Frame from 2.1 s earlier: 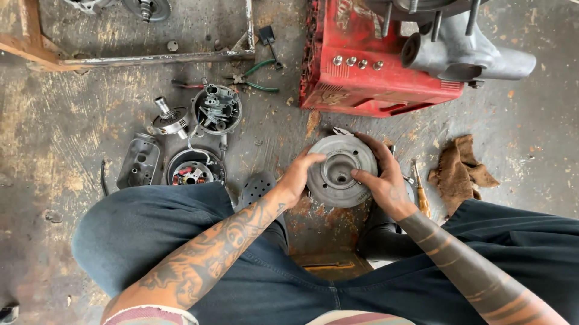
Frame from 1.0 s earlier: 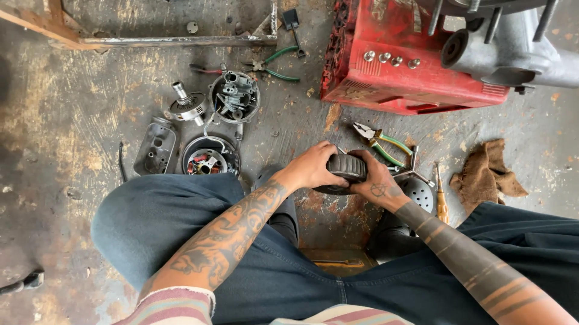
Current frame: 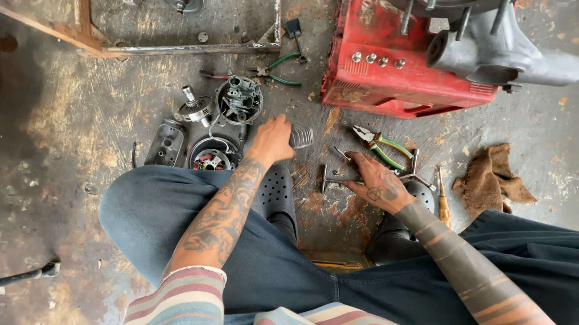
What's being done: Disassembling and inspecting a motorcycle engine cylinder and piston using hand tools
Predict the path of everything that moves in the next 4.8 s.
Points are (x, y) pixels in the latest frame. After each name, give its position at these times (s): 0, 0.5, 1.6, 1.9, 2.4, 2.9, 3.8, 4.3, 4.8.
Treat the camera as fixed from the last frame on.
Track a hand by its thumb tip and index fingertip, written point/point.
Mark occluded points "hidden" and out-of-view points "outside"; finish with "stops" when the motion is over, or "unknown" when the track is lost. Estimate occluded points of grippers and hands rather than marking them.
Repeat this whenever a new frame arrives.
round finned metal cylinder head: (297, 138) (289, 141) (271, 133) (269, 142) (260, 142) stops
long steel cylinder stud: (500, 16) (500, 16) (500, 16) (500, 16) (500, 16) (498, 1) (491, 3) (479, 5) (488, 3)
left hand: (290, 150)/(284, 132) (293, 145)/(275, 132) (267, 127)/(245, 118) (282, 125)/(261, 106) (362, 62)/(361, 24) (429, 34)/(426, 17) outside outside (366, 5)/outside
right hand: (346, 183)/(346, 153) (348, 183)/(348, 156) (348, 186)/(348, 160) (348, 169)/(355, 141) (479, 37)/(455, 50) (457, 18)/(460, 38) (439, 18)/(405, 35) (417, 25)/(412, 45) (430, 13)/(413, 41)

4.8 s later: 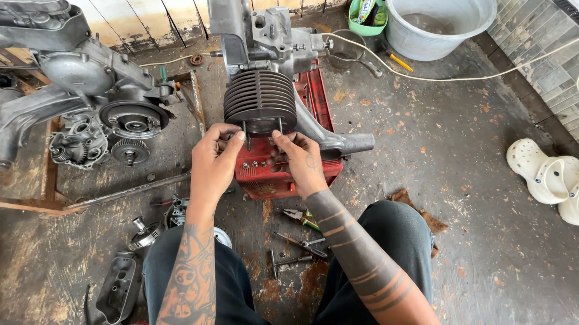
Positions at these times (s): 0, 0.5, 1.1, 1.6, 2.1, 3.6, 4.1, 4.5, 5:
long steel cylinder stud: (280, 125) (279, 125) (279, 126) (283, 127) (283, 129) (287, 131) (284, 134) (282, 140) (286, 164)
left hand: (238, 136)/(238, 133) (237, 133)/(236, 132) (245, 136)/(245, 142) (238, 135)/(239, 139) (239, 136)/(240, 141) (238, 138)/(239, 143) (238, 138)/(239, 143) (238, 138)/(239, 144) (242, 143)/(245, 142)
right hand: (278, 131)/(279, 144) (283, 129)/(268, 138) (281, 133)/(277, 144) (282, 133)/(281, 144) (293, 127)/(278, 137) (287, 139)/(292, 146) (282, 143)/(292, 152) (285, 151)/(289, 160) (298, 195)/(304, 201)

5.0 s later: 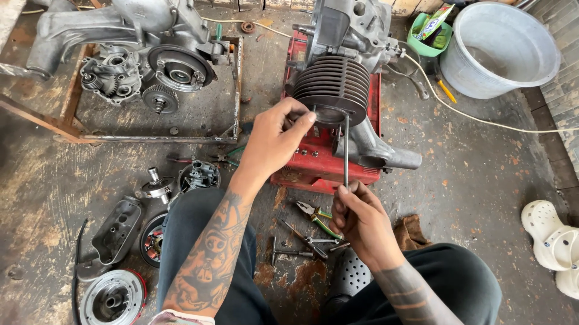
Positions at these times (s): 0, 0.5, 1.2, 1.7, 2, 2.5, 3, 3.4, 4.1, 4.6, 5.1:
long steel cylinder stud: (346, 152) (347, 173) (354, 196) (370, 208) (342, 180) (349, 152) (349, 150) (350, 148) (349, 131) (350, 126) (354, 124)
left hand: (311, 118)/(310, 118) (343, 147)/(352, 132) (357, 197)/(372, 181) (365, 222)/(380, 205) (353, 164)/(361, 139) (341, 146)/(344, 129) (338, 149)/(346, 142) (335, 153)/(342, 147) (336, 150)/(340, 148) (330, 146)/(334, 145) (323, 146)/(328, 143)
right hand: (344, 186)/(347, 194) (343, 220)/(348, 221) (337, 216)/(332, 210) (338, 212)/(344, 190) (326, 214)/(326, 211) (344, 189)/(341, 187) (344, 186)/(341, 185) (347, 183)/(346, 183) (355, 149)/(344, 150) (356, 130)/(347, 129) (355, 134)/(347, 143)

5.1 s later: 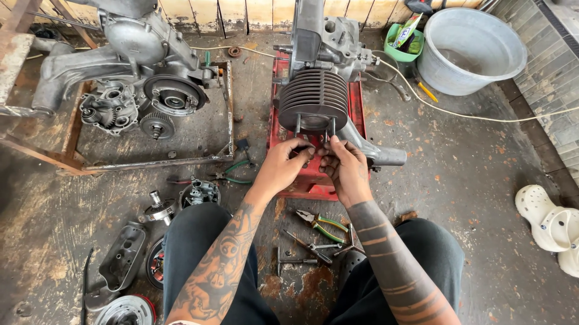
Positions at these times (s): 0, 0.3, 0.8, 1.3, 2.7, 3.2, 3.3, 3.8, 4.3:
left hand: (308, 152)/(312, 149) (306, 150)/(311, 147) (303, 149)/(307, 146) (299, 147)/(303, 146) stops
right hand: (336, 138)/(330, 147) (339, 136)/(324, 141) (340, 133)/(328, 138) (340, 131)/(329, 142) (348, 126)/(329, 138) (345, 130)/(331, 137) stops

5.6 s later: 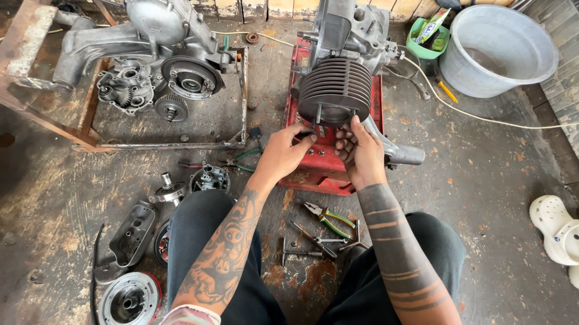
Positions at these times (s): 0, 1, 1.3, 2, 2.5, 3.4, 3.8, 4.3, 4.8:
left hand: (310, 137)/(314, 135) (309, 134)/(311, 132) (307, 133)/(311, 132) (310, 134)/(312, 132) (310, 134)/(312, 134) (310, 134)/(313, 134) (309, 134)/(312, 134) (313, 125)/(309, 116) (312, 112)/(313, 116)
right hand: (359, 119)/(348, 127) (361, 117)/(347, 124) (359, 114)/(352, 126) (361, 114)/(347, 121) (361, 114)/(346, 121) (359, 112)/(346, 120) (358, 112)/(349, 123) (372, 123)/(371, 121) (356, 120)/(348, 127)

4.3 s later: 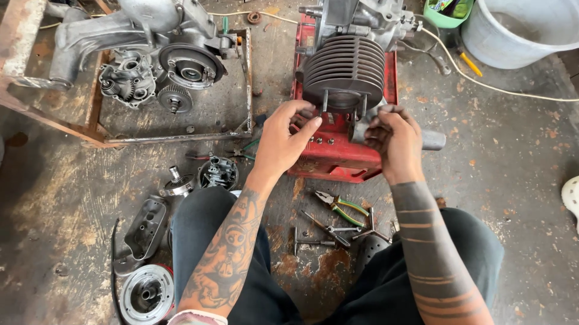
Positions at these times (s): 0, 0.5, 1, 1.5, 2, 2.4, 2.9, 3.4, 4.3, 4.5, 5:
left hand: (318, 119)/(313, 110) (316, 106)/(317, 110) (314, 107)/(315, 110) (311, 108)/(314, 109) (308, 106)/(312, 108) (307, 104)/(311, 108) (308, 106)/(311, 109) (304, 105)/(309, 108) stops
right hand: (384, 112)/(383, 110) (366, 110)/(357, 118) (364, 109)/(355, 116) (372, 106)/(358, 114) (371, 99)/(359, 109) (370, 101)/(364, 115) (376, 95)/(359, 111) (376, 100)/(362, 112) stops

